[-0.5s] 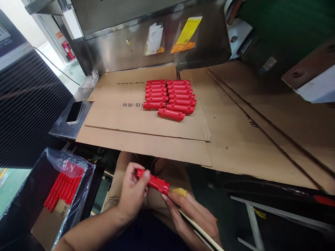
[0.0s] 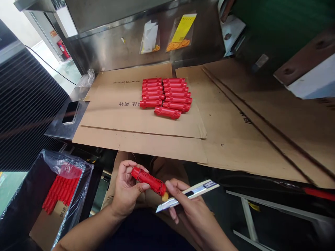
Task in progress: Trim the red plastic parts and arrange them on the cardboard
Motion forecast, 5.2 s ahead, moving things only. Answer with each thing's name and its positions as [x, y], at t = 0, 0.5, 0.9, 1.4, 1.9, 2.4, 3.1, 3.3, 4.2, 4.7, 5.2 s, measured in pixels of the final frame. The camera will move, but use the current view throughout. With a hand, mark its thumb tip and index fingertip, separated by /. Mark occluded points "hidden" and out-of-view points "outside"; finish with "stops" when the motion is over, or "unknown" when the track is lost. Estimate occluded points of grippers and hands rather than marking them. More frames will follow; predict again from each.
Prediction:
cream utility knife: [188, 195] [188, 222] [184, 222] [187, 224] [179, 224] [185, 215] [184, 218] [187, 218] [198, 220] [195, 221] [195, 220]
left hand: [149, 183]/[135, 165] [142, 169]/[139, 163] [142, 169]/[140, 163] [142, 170]/[140, 164] [143, 170]/[143, 168] [152, 186]/[142, 178] [154, 190]/[146, 181] [155, 191]/[146, 181] [149, 184]/[142, 176] [151, 188]/[144, 179] [147, 186]/[144, 179]
right hand: [167, 180]/[165, 194] [168, 211]/[158, 199] [165, 212]/[156, 200] [168, 215]/[159, 203] [165, 204]/[153, 204] [166, 198]/[159, 191] [168, 200]/[160, 194] [167, 199]/[159, 193] [174, 203]/[164, 189] [174, 204]/[163, 194] [174, 206]/[164, 195]

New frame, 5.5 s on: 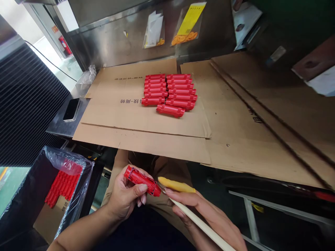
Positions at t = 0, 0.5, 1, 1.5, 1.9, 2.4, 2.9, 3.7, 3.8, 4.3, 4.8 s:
red plastic part: [143, 181] [145, 181] [149, 183] [146, 178] [153, 187] [154, 190] [155, 192] [157, 194] [157, 194] [155, 189] [158, 195]
cream utility knife: [200, 223] [204, 221] [207, 192] [188, 195] [220, 218] [197, 219] [195, 220] [196, 223] [195, 222] [200, 220] [225, 201]
left hand: [147, 185]/[141, 177] [146, 184]/[137, 163] [155, 194]/[143, 164] [152, 188]/[141, 166] [147, 183]/[142, 170] [156, 194]/[147, 175] [159, 196]/[148, 177] [160, 199]/[149, 178] [161, 200]/[149, 177] [158, 197]/[144, 177] [149, 187]/[149, 171]
right hand: [174, 203]/[165, 193] [170, 198]/[161, 193] [177, 180]/[168, 177] [178, 193]/[165, 191] [180, 191]/[173, 184] [171, 197]/[161, 189] [172, 198]/[162, 189] [174, 200]/[162, 193] [172, 200]/[161, 193] [173, 198]/[165, 191] [205, 196]/[191, 192]

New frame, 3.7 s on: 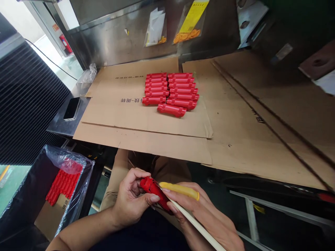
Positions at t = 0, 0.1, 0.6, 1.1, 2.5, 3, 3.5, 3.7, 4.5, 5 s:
red plastic part: [157, 194] [157, 194] [155, 189] [157, 195] [116, 135] [91, 113] stops
red plastic part: [172, 110] [172, 110] [172, 110] [172, 110] [172, 110] [172, 110] [185, 165] [173, 178] [165, 179] [158, 177]
cream utility knife: [196, 224] [195, 223] [200, 221] [226, 202] hidden hidden [299, 225] [256, 191] [240, 220] [212, 230]
left hand: [160, 199]/[149, 178] [161, 200]/[149, 177] [158, 197]/[144, 177] [148, 187]/[149, 171] [120, 139]/[115, 131] [127, 112]/[124, 103] [182, 175]/[174, 161] [176, 187]/[164, 175] [158, 184]/[149, 172] [158, 171]/[150, 162]
right hand: [174, 201]/[162, 193] [172, 201]/[161, 193] [173, 198]/[165, 191] [205, 197]/[191, 193] unknown

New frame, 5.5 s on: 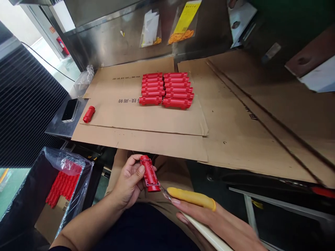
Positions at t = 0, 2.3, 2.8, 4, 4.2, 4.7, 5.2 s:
red plastic part: [150, 174] [148, 174] [152, 178] [152, 182] [151, 181] [153, 184] [158, 187]
cream utility knife: hidden [204, 222] [201, 227] [205, 233] [207, 233] [247, 229] [222, 228]
left hand: [147, 165]/[144, 160] [144, 170]/[137, 160] [149, 177]/[139, 170] [145, 181]/[139, 171] [146, 180]/[138, 171] [150, 182]/[142, 172] [154, 187]/[145, 176]

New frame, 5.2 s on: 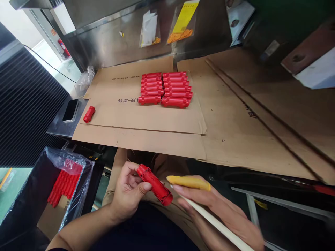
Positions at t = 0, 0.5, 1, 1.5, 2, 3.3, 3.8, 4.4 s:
red plastic part: [155, 185] [154, 184] [153, 185] [154, 186] [158, 188] [154, 187] [155, 188] [153, 194]
cream utility knife: [215, 222] [194, 224] [191, 224] [195, 224] [200, 220] [195, 225] [191, 224] [209, 185]
left hand: [151, 185]/[142, 174] [158, 191]/[148, 181] [157, 191]/[148, 183] [157, 191]/[148, 182] [155, 187]/[146, 176] [154, 190]/[145, 176] [153, 187]/[143, 176] [144, 181]/[159, 174]
right hand: [182, 205]/[174, 200] [172, 198]/[163, 192] [171, 199]/[162, 192] [172, 200]/[163, 192] [180, 199]/[173, 193] [174, 202]/[161, 193] [172, 199]/[161, 194] [169, 180]/[167, 188]

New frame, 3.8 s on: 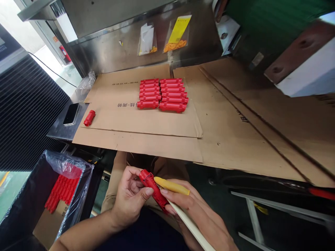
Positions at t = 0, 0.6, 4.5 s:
red plastic part: [154, 190] [152, 196] [97, 115]
cream utility knife: [189, 224] [206, 187] hidden
left hand: [152, 189]/[143, 178] [144, 182]/[159, 176] [99, 119]/[89, 108]
right hand: [171, 200]/[161, 195] [168, 181]/[166, 190] unknown

